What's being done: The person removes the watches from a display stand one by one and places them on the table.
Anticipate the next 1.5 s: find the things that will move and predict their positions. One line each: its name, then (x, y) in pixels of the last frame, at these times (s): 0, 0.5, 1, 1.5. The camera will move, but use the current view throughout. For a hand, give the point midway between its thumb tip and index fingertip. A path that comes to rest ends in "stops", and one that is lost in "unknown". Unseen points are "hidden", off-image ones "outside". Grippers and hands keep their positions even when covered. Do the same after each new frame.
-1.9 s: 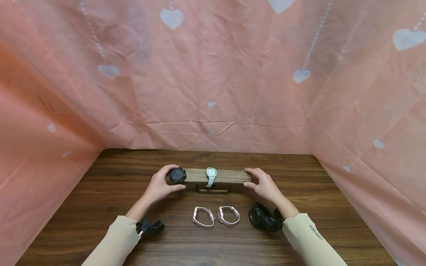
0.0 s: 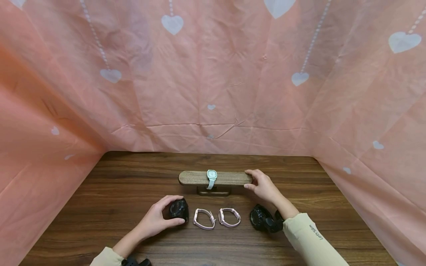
left hand: (187, 209) (184, 213) (183, 215) (186, 192)

